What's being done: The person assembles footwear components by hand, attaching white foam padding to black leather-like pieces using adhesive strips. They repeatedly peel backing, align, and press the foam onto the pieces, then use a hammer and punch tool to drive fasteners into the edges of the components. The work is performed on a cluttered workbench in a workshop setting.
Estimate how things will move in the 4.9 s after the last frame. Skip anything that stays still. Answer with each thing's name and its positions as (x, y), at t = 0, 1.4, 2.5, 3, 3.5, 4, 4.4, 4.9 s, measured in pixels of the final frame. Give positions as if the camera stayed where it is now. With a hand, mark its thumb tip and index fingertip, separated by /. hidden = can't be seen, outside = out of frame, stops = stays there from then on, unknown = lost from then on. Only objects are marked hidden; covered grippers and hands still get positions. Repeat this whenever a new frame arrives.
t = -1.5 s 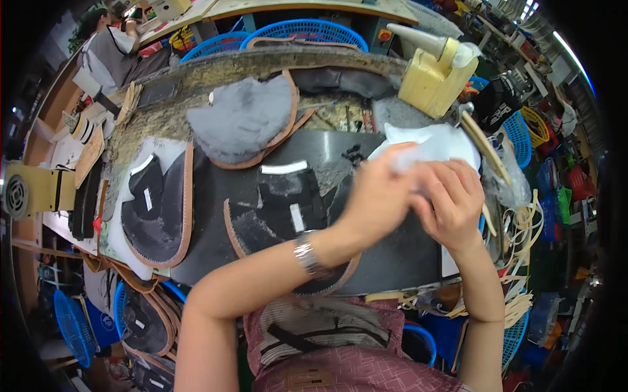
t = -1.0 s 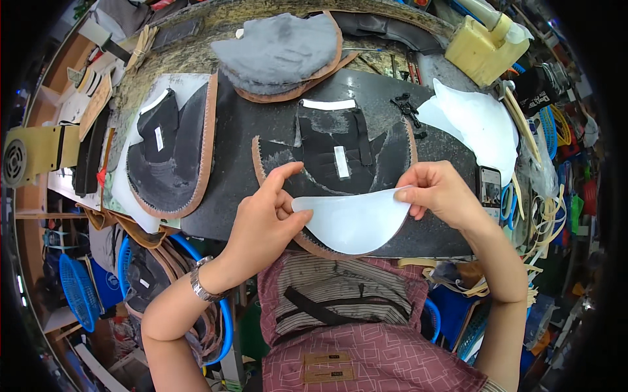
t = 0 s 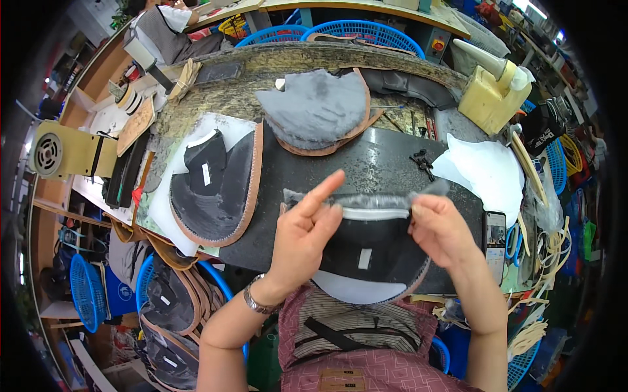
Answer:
white foam toe piece: hidden hidden hidden hidden (499, 164) (491, 149) (528, 157) (469, 173)
black fur-lined shoe upper: (363, 250) (360, 275) (367, 263) (308, 109) (315, 111) stops
black fur-lined shoe upper: (216, 186) (216, 186) (216, 186) (218, 197) (367, 223) stops
left hand: (341, 208)/(346, 185) (342, 227)/(359, 214) (360, 240)/(361, 204) (187, 154)/(179, 142) (410, 165)/(423, 135) (467, 150)/(461, 142) (503, 161)/(491, 160) (381, 357)/(368, 336)
right hand: (408, 206)/(401, 208) (401, 244)/(385, 220) (377, 308)/(365, 293) (348, 159)/(339, 131) (465, 175)/(473, 159) (482, 174)/(488, 170) (536, 165)/(542, 168) (488, 183)/(491, 178)

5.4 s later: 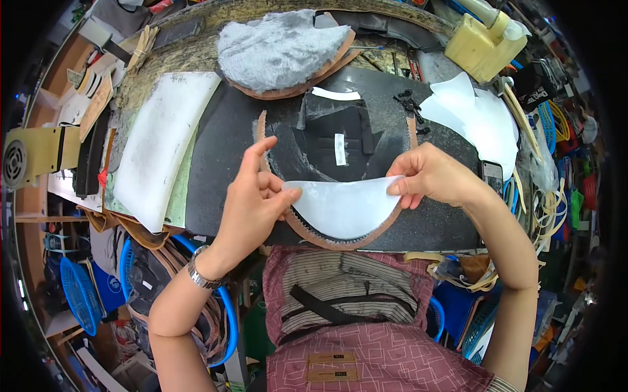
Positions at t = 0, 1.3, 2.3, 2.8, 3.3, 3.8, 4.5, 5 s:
white foam toe piece: (343, 208) (386, 259) hidden hidden hidden hidden hidden hidden
black fur-lined shoe upper: (337, 162) (358, 209) (349, 248) (349, 240) (350, 233) (356, 239) (351, 232) (287, 20)
white plastic cutting board: (162, 145) (162, 145) (162, 145) (162, 145) (162, 145) (162, 145) (162, 145) (182, 141)
left hand: (297, 191)/(275, 143) (356, 240)/(378, 207) (322, 180)/(336, 158) (323, 181)/(334, 162) (320, 185)/(340, 166) (336, 206)/(345, 180) (357, 235)/(370, 195) (148, 131)/(138, 137)
right hand: (390, 192)/(390, 190) (400, 185)/(392, 167) (378, 187)/(369, 173) (374, 188)/(368, 171) (396, 210)/(376, 179) (414, 274)/(397, 254) (378, 288)/(361, 277) (309, 61)/(289, 40)

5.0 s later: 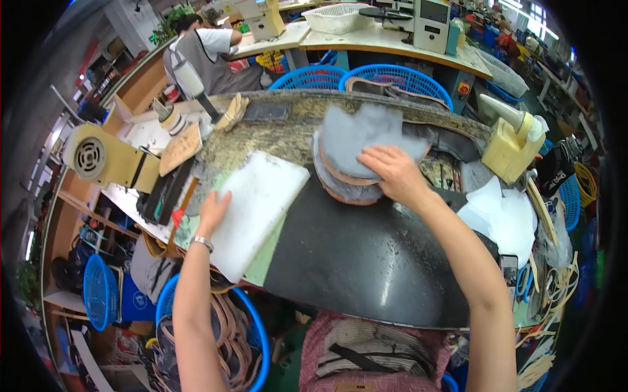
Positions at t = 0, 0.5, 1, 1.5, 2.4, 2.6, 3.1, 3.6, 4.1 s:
black fur-lined shoe upper: (365, 140) (372, 148) (366, 119) hidden hidden hidden hidden hidden hidden
black fur-lined shoe upper: hidden hidden hidden (277, 128) (238, 179) (229, 175) (344, 267) stops
white plastic cutting board: (255, 211) (279, 244) (323, 256) (348, 205) stops
wooden-handled hammer: (541, 204) (541, 204) (541, 204) (541, 204) (545, 202) (541, 196) (548, 201) (548, 218) (377, 201)
thin metal punch: hidden hidden hidden hidden (435, 185) (435, 185) (435, 174) (435, 158) (350, 267)
left hand: (228, 194)/(215, 194) (258, 229)/(239, 222) (295, 264)/(263, 240) (239, 154)/(245, 147) (239, 226)/(235, 204) (205, 209)/(205, 197) (434, 194)/(440, 190) (433, 159)/(426, 167) (329, 255)/(324, 245)
right hand: (378, 178)/(366, 160) (371, 210)/(362, 169) (378, 148)/(372, 117) (293, 178)/(286, 177) (531, 203)/(532, 200) (534, 198)/(538, 193) (548, 213)/(554, 215) (545, 237)/(544, 237) (386, 224)/(385, 210)

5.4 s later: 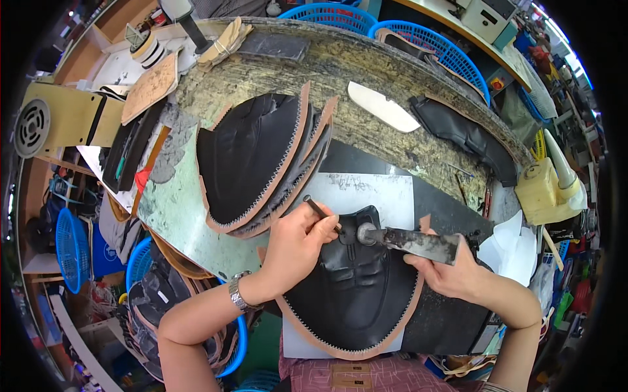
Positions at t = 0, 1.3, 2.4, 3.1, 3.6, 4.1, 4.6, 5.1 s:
black fur-lined shoe upper: (351, 289) (351, 289) (351, 289) (409, 131) (412, 136) stops
black fur-lined shoe upper: (250, 157) (250, 157) (250, 157) (331, 269) (345, 308) stops
wooden-handled hammer: (412, 242) (418, 244) (432, 248) (452, 101) (425, 269) (421, 269) (413, 267) (429, 265)
thin metal punch: (321, 213) (332, 205) (344, 209) (331, 218) (321, 225) (324, 225) (326, 223) (336, 229)
left hand: (333, 218)/(330, 218) (343, 211)/(339, 213) (352, 219)/(348, 218) (329, 365)/(319, 364) (330, 233)/(329, 231) (333, 233)/(330, 233) (332, 230)/(331, 232) (343, 242)/(336, 240)
right hand: (412, 262)/(409, 252) (414, 264)/(409, 256) (422, 271)/(429, 258) (442, 115)/(454, 109) (417, 290)/(414, 274) (420, 289)/(417, 273) (409, 288)/(408, 278) (420, 287)/(415, 278)

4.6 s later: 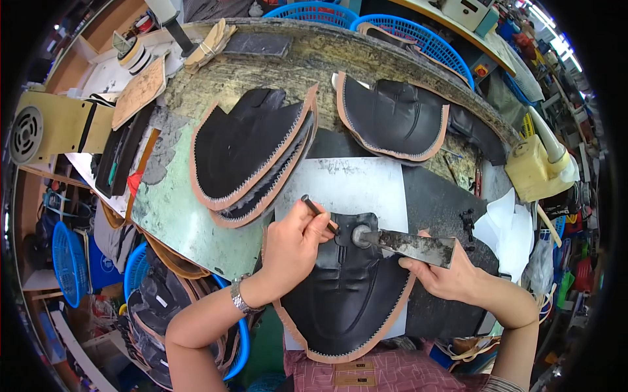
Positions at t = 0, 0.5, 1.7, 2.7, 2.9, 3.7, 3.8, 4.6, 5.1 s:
black fur-lined shoe upper: (250, 145) (250, 145) (250, 145) (327, 276) (331, 290) stops
black fur-lined shoe upper: (341, 291) (341, 291) (341, 291) (386, 111) (393, 111) stops
wooden-handled hammer: (407, 245) (423, 241) (447, 284) (437, 94) (438, 222) (449, 237) (394, 256) (393, 241) (410, 244)
thin metal punch: (318, 213) (330, 218) (359, 246) (383, 345) (294, 250) (287, 241) (287, 237) (288, 213) (302, 226)
left hand: (324, 215)/(323, 218) (336, 226)/(328, 226) (351, 244)/(350, 236) (373, 347)/(371, 343) (307, 260)/(307, 259) (308, 236)/(300, 234) (310, 240)/(305, 236) (296, 215)/(296, 214) (321, 233)/(315, 230)
right hand: (406, 269)/(405, 258) (418, 266)/(411, 258) (423, 288)/(423, 273) (430, 121)/(434, 113) (431, 244)/(428, 216) (416, 268)/(413, 257) (391, 273)/(392, 259) (393, 263)/(386, 254) (408, 270)/(402, 260)

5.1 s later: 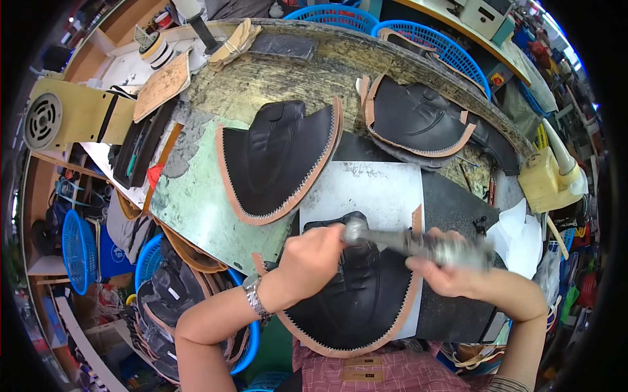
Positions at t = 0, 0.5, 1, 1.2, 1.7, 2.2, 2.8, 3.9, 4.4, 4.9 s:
black fur-lined shoe upper: (277, 162) (277, 162) (276, 160) (271, 156) (350, 292) (350, 292) (350, 292) (350, 292) (350, 292) (405, 131)
black fur-lined shoe upper: (348, 289) (348, 289) (345, 290) (407, 127) (406, 118) (406, 118) (406, 118) (406, 118) (406, 118) hidden
wooden-handled hammer: (424, 245) (504, 299) (382, 277) (462, 92) (430, 223) (443, 230) (446, 232) (412, 249) (412, 256) (450, 78)
thin metal punch: (321, 226) (334, 239) (258, 227) (212, 218) (296, 241) (316, 228) (316, 236) (328, 225) (321, 220) (237, 201)
left hand: (339, 233)/(334, 230) (342, 241)/(336, 236) (265, 212)/(259, 217) (230, 215)/(226, 217) (312, 247)/(313, 246) (331, 236)/(325, 234) (333, 243)/(326, 238) (334, 224)/(333, 227) (324, 214)/(325, 220) (249, 203)/(249, 199)
right hand: (422, 270)/(415, 261) (425, 271)/(429, 269) (409, 262)/(406, 253) (453, 118)/(464, 113) (429, 237)/(429, 216) (431, 268)/(436, 253) (424, 264)/(425, 249) (409, 274)/(411, 258) (415, 267)/(417, 252) (454, 118)/(460, 110)

